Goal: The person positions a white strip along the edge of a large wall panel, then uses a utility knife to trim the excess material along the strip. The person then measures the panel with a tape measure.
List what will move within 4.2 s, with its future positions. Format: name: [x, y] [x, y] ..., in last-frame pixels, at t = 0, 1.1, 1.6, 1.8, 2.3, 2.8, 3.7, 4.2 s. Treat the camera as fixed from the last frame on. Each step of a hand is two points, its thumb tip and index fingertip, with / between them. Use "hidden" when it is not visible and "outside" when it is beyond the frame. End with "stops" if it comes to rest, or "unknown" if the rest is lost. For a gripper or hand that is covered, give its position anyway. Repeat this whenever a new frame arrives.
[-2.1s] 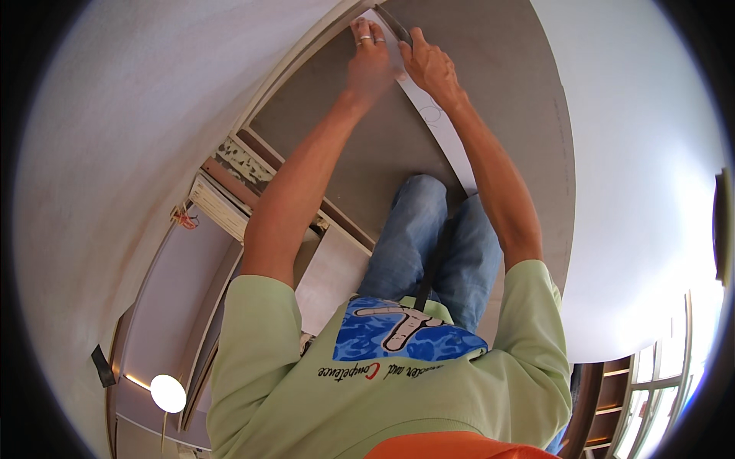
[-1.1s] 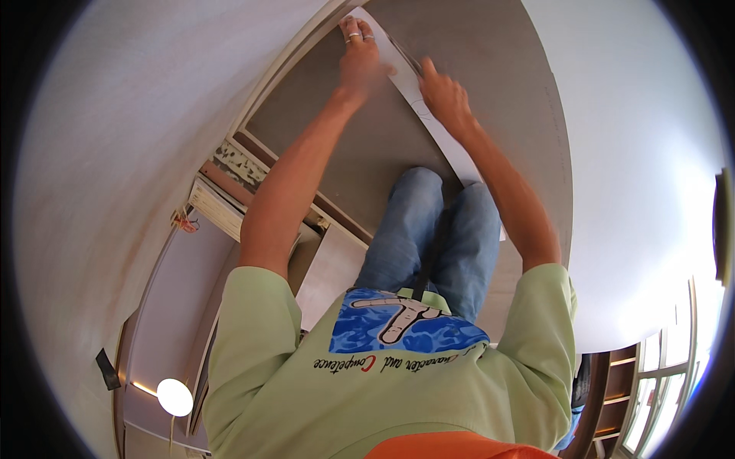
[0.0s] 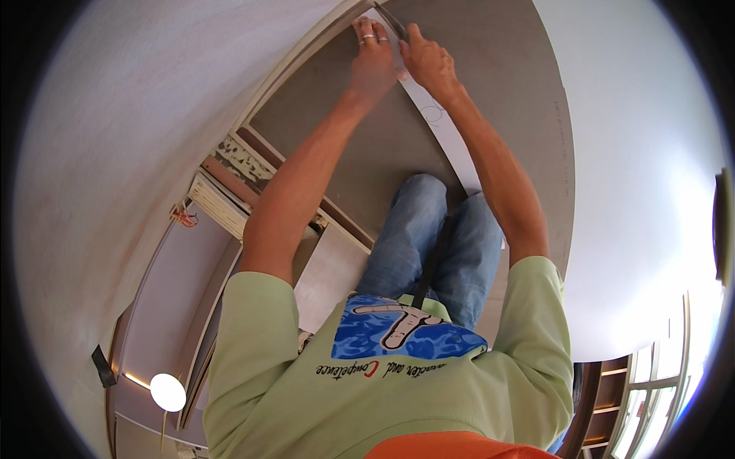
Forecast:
utility knife with hooked blade: [401, 31] [573, 48] [561, 75] [569, 62] [457, 117] [442, 97] [469, 142] [508, 226]
large brown laminate sheet: [505, 126] [515, 163] [515, 161] [516, 165] [496, 288] stops
left hand: [406, 71]/[377, 24] [404, 70]/[375, 26] [401, 71]/[372, 27] [400, 67]/[371, 24] [405, 70]/[374, 23] [403, 69]/[373, 23] [450, 147]/[435, 98] [454, 145]/[435, 92]
right hand: [399, 46]/[412, 39] [559, 50]/[561, 48] [549, 69]/[555, 73] [560, 60]/[563, 58] [456, 123]/[464, 121] [444, 106]/[452, 103] [471, 150]/[477, 146] [507, 228]/[512, 223]

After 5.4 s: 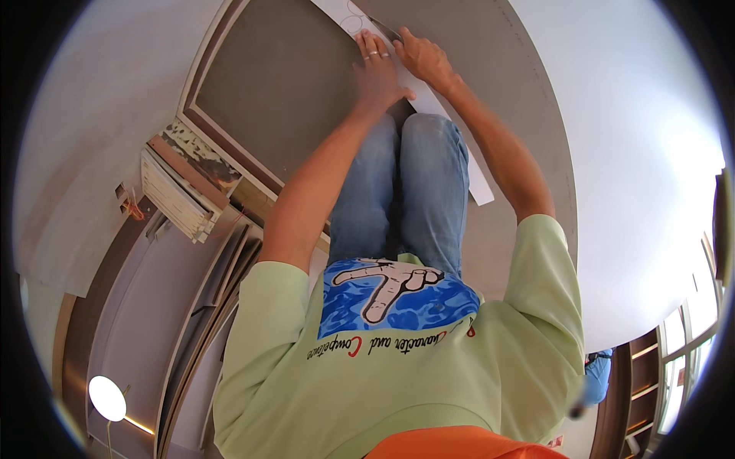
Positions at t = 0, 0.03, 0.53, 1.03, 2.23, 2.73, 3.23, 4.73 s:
utility knife with hooked blade: [396, 38] [397, 41] [446, 90] [481, 162] [367, 7] [483, 127] [367, 13] [347, 0]
left hand: [412, 95]/[373, 39] [413, 95]/[373, 39] [410, 94]/[369, 41] [411, 95]/[370, 42] [409, 96]/[374, 40] [415, 100]/[376, 46] [414, 98]/[381, 51] [412, 99]/[373, 50]
right hand: [401, 50]/[408, 45] [407, 56]/[413, 51] [446, 100]/[452, 97] [476, 158]/[481, 152] [375, 20]/[380, 16] [475, 129]/[483, 128] [364, 20]/[376, 18] [354, 13]/[364, 7]

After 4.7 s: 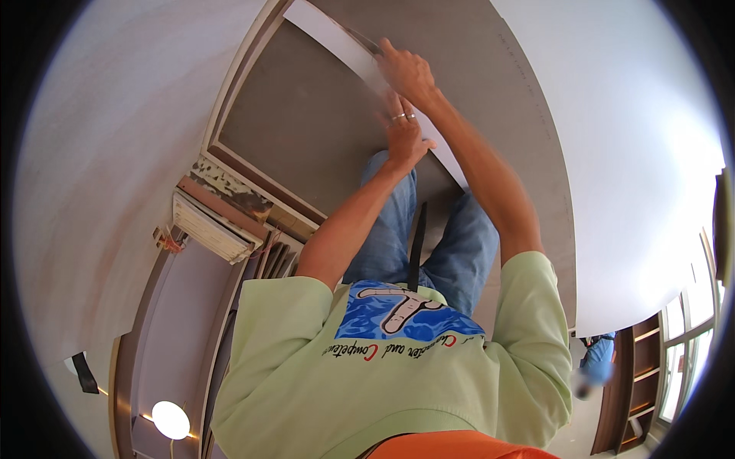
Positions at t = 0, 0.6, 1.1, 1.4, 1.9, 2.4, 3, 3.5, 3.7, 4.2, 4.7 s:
utility knife with hooked blade: [374, 48] [528, 97] [541, 51] [540, 63] [543, 65] [529, 75] [432, 118] [424, 110] [460, 147] [454, 125] [460, 145]
large brown laminate sheet: [523, 166] [523, 166] [519, 229] [523, 224] [522, 234] [522, 283] stops
right hand: [382, 63]/[391, 56] [521, 103]/[527, 97] [531, 51]/[531, 50] [526, 68]/[529, 77] [528, 70]/[532, 72] [513, 75]/[519, 71] [440, 131]/[445, 126] [432, 120]/[437, 114] [464, 155]/[468, 149] [455, 136]/[461, 129] [459, 149]/[465, 140]

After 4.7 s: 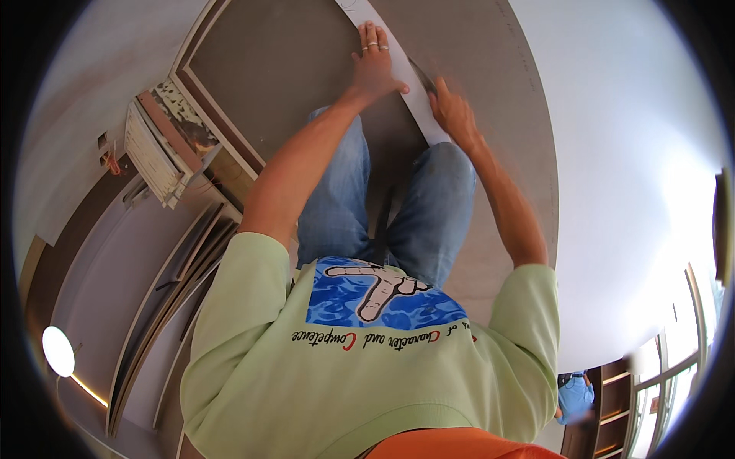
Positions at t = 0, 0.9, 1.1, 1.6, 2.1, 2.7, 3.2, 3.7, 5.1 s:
utility knife with hooked blade: [430, 86] [468, 249] [477, 241] [448, 81] [414, 45] [462, 145] [430, 81] [404, 32] [411, 40]
right hand: [428, 90]/[436, 82] [461, 246]/[462, 252] [472, 237]/[478, 240] [443, 85]/[451, 80] [411, 52]/[419, 50] [461, 150]/[467, 146] [433, 96]/[441, 87] [407, 49]/[417, 42] [418, 58]/[429, 57]

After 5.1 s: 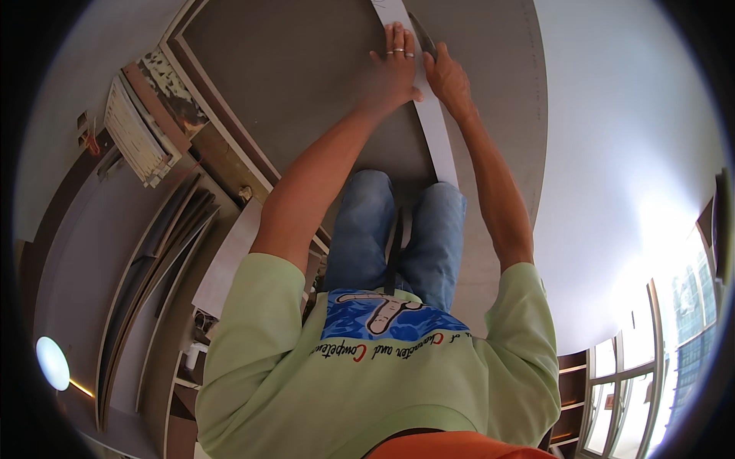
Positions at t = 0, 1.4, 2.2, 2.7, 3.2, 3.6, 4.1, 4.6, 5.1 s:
utility knife with hooked blade: [428, 47] [552, 92] [557, 77] [565, 63] [567, 67] [564, 82] [568, 104] [525, 125] [455, 146]
large brown laminate sheet: [478, 247] [486, 246] [493, 201] [481, 178] [484, 184] [492, 222] [493, 221] [481, 262] [481, 262]
left hand: [422, 95]/[408, 33] [429, 115]/[415, 57] [433, 117]/[416, 58] [435, 116]/[420, 59] [438, 118]/[424, 60] [430, 117]/[418, 60] stops
right hand: [433, 67]/[443, 67] [541, 91]/[547, 85] [545, 80]/[550, 74] [550, 65]/[552, 56] [556, 67]/[552, 60] [552, 82]/[555, 78] [554, 102]/[556, 97] [515, 124]/[519, 118] [454, 154]/[461, 155]

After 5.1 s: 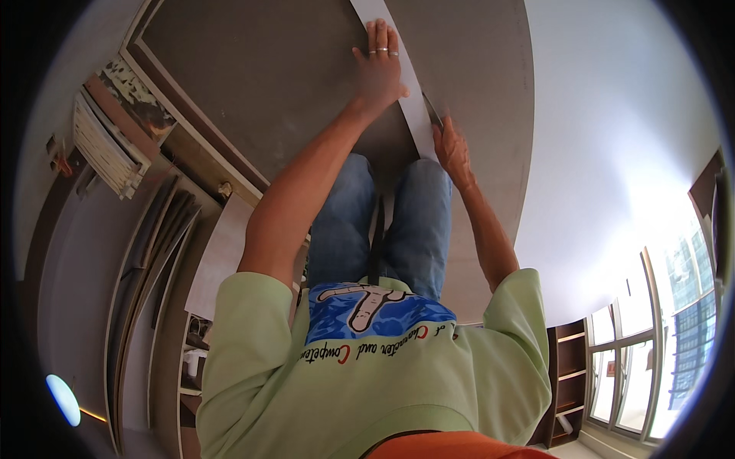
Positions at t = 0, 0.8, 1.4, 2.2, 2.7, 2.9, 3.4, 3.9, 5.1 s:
utility knife with hooked blade: [436, 120] [444, 176] [452, 187] [467, 280] [413, 303] [359, 326] [410, 320] [434, 319] [434, 319]
left hand: [409, 90]/[391, 29] [407, 111]/[397, 67] [350, 187]/[337, 160] [371, 169]/[360, 135] [379, 164]/[383, 140] [397, 165]/[399, 144] [408, 180]/[409, 162] [407, 205]/[409, 187] [402, 184]/[406, 165]
right hand: [436, 129]/[442, 129] [440, 183]/[450, 174] [444, 193]/[454, 184] [458, 281]/[468, 279] [414, 307]/[415, 300] [362, 331]/[361, 327] [410, 321]/[413, 321] [427, 314]/[433, 322] [425, 313]/[434, 323]

